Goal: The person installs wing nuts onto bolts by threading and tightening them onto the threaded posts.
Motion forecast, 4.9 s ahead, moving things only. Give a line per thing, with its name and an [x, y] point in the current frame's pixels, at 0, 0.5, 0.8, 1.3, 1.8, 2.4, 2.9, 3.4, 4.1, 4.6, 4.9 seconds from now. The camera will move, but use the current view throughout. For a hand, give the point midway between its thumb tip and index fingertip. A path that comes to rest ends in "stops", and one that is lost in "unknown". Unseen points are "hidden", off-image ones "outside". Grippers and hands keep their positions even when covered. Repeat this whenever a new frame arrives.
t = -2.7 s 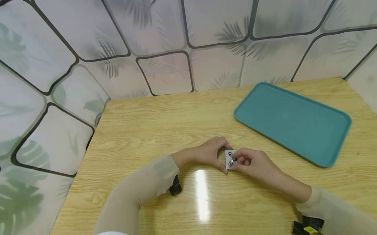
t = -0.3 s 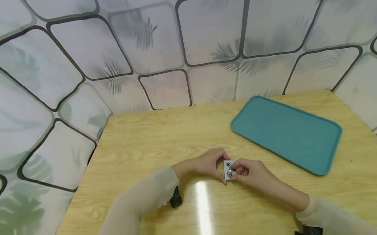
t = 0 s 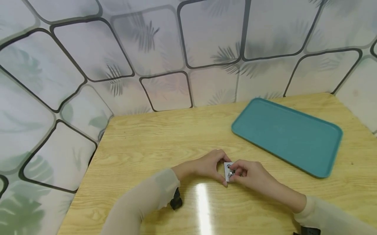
right hand: [230, 175] [234, 179] [234, 177] [229, 175] [232, 179] [233, 179] [230, 178] [235, 181] [229, 176] [232, 179] [234, 179]

